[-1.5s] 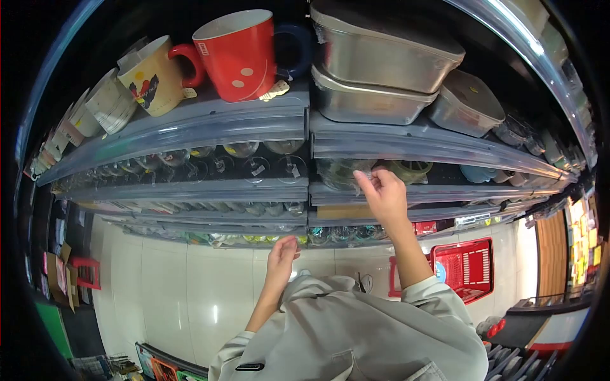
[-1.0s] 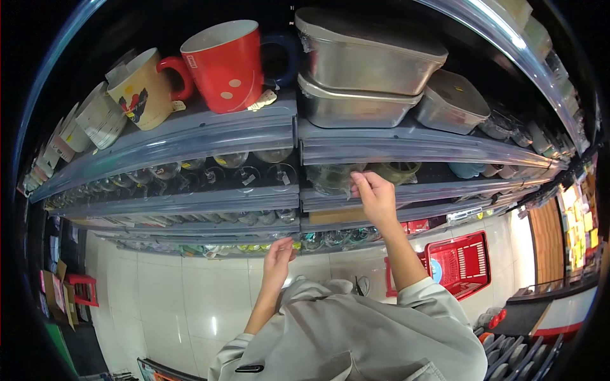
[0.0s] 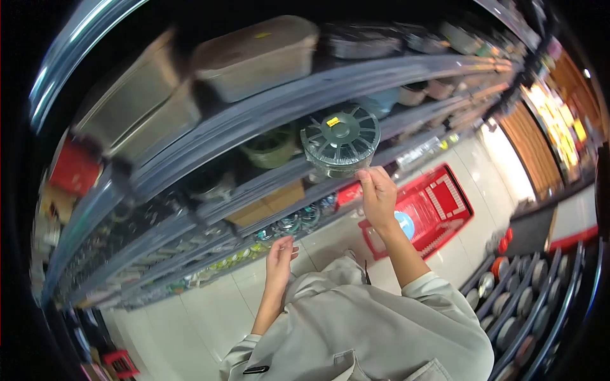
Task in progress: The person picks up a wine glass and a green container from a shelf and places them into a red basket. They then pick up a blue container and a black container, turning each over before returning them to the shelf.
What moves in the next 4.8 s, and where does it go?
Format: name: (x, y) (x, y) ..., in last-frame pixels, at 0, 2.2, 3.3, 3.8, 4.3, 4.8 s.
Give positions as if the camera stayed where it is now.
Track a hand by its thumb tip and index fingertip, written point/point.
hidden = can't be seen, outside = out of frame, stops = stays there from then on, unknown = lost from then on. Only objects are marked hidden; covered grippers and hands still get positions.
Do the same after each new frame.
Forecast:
dark green lidded round container: (340, 140) (419, 211) stops
dark green lidded round container: (211, 183) (211, 183) (211, 183) (209, 186) (211, 182) (224, 199)
left hand: (289, 244)/(291, 237) (340, 251)/(336, 245) (186, 272)/(189, 265) (179, 281)/(182, 274) (186, 286)/(189, 281) (209, 280)/(212, 272)
right hand: (361, 173)/(360, 173) (419, 219)/(417, 222) (219, 200)/(234, 195) (218, 195)/(231, 200) (222, 189)/(228, 194) (253, 205)/(254, 203)

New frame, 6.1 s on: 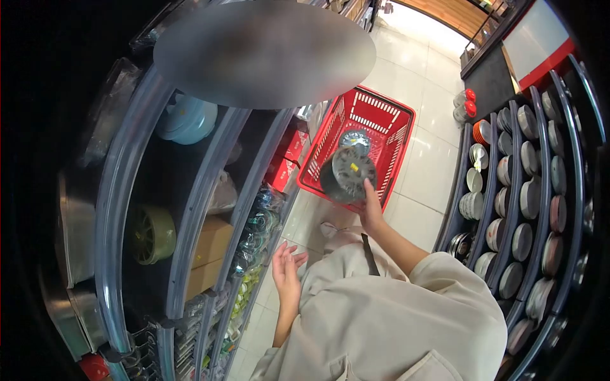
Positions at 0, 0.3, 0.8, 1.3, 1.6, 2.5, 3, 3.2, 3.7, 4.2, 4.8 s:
dark green lidded round container: (349, 174) (357, 147) (357, 140) (355, 142) (355, 142) (355, 142) (355, 142) (355, 142) (355, 142) (355, 142) hidden
light green lidded round container: (152, 233) (152, 233) (152, 233) (152, 233) (152, 233) (163, 251) (162, 263) (177, 289) (216, 298) (265, 251) (355, 140)
left hand: (287, 256)/(284, 244) (278, 265)/(278, 257) (266, 278)/(267, 271) (252, 287)/(254, 279) (233, 304)/(236, 296) (205, 344)/(204, 337) (211, 336)/(210, 329) (214, 332)/(210, 320) (223, 326)/(218, 303) (263, 282)/(251, 265) (275, 258)/(259, 248)
right hand: (368, 181)/(358, 182) (364, 150)/(359, 159) (362, 142)/(355, 145) (360, 153)/(357, 156) (308, 194)/(308, 192) (164, 245)/(166, 240) (187, 266)/(185, 265) (209, 284)/(206, 284) (253, 289)/(246, 289) (290, 241)/(289, 231) (371, 149)/(369, 155)

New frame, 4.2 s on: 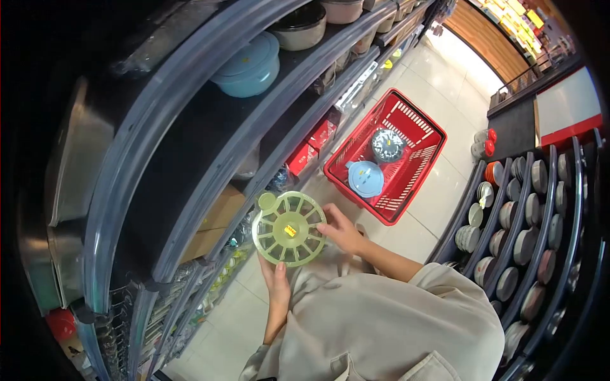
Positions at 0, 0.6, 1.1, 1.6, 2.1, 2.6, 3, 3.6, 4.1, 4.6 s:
light green lidded round container: (290, 230) (392, 145) stops
light blue lidded bowl with handle: (365, 178) (365, 178) (365, 178) (365, 178) (365, 178) (365, 177) (363, 173) (375, 177) (373, 187) (253, 234)
left hand: (280, 262)/(266, 241) (298, 240)/(280, 225) (287, 238)/(273, 226) (287, 221)/(281, 210) (287, 218)/(283, 208) (292, 230)/(286, 219) (298, 234)/(292, 221) (312, 245)/(306, 229) (315, 257)/(311, 242) (261, 293)/(258, 280)
right hand: (318, 225)/(318, 215) (405, 158)/(400, 163) (401, 147)/(396, 154) (401, 149)/(397, 155) (407, 166)/(397, 168) (376, 189)/(376, 189) (370, 182)/(376, 185) (380, 181)/(378, 184) (395, 196)/(388, 192) (317, 230)/(308, 208)

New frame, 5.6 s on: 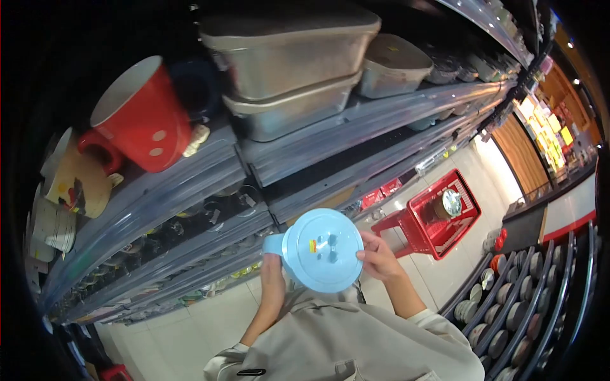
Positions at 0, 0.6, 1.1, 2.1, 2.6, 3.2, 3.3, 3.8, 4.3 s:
light blue lidded bowl with handle: (322, 250) (298, 287) (309, 291) (305, 272) (321, 273) (326, 277) (324, 275) (345, 285) (350, 274)
left hand: (272, 252)/(273, 239) (247, 305)/(254, 248) (256, 285)/(282, 253) (251, 260)/(278, 243) (271, 259)/(297, 243) (255, 265)/(302, 238) (255, 267)/(299, 236) (295, 276)/(322, 245) (294, 250)/(329, 233)
right hand: (358, 256)/(346, 234) (341, 282)/(328, 253) (347, 285)/(335, 254) (352, 254)/(343, 249) (361, 259)/(352, 256) (364, 258)/(354, 254) (366, 254)/(353, 252) (379, 264)/(353, 253) (389, 250)/(356, 249)

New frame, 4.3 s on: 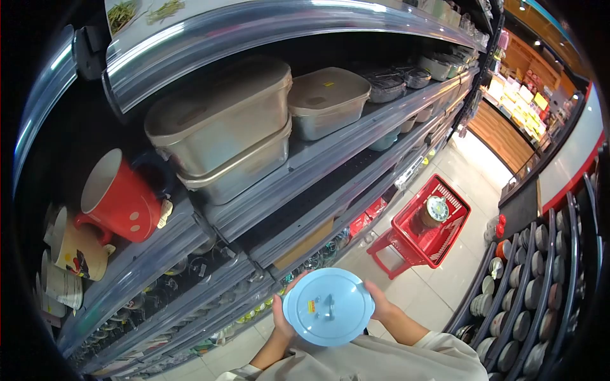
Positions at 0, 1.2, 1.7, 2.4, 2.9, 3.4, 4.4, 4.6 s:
light blue lidded bowl with handle: (328, 306) (393, 246) (428, 210) (447, 206) (442, 211) (439, 203) (429, 195) (428, 197)
left hand: (272, 292)/(304, 271) (365, 244)/(367, 224) (408, 205)/(406, 195) (442, 193)/(432, 187) (437, 198)/(425, 191) (438, 195)/(422, 185) (410, 176)/(415, 174) (408, 181)/(413, 179)
right hand: (366, 276)/(337, 280) (423, 237)/(403, 235) (437, 213)/(421, 215) (466, 201)/(446, 199) (452, 210)/(442, 201) (450, 204)/(441, 194) (443, 190)/(424, 195) (444, 189)/(425, 195)

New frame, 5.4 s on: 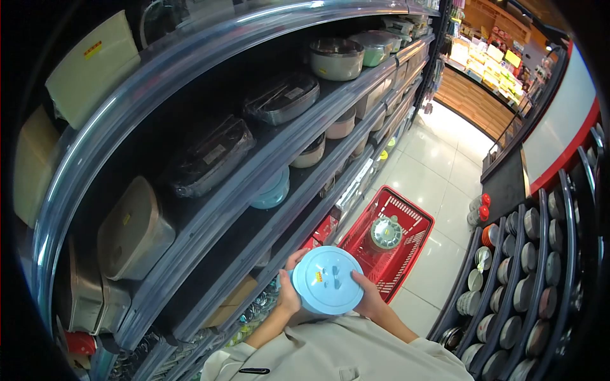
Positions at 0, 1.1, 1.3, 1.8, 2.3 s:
light blue lidded bowl with handle: (327, 280) (312, 280) (312, 280) (301, 281) (271, 276)
left hand: (277, 269)/(306, 251) (262, 267)/(291, 249) (266, 271)/(289, 255) (259, 280)/(275, 263) (231, 282)/(244, 263)
right hand: (353, 271)/(336, 269) (338, 272)/(324, 266) (336, 269)/(322, 266) (330, 262)/(315, 264) (328, 265)/(318, 260)

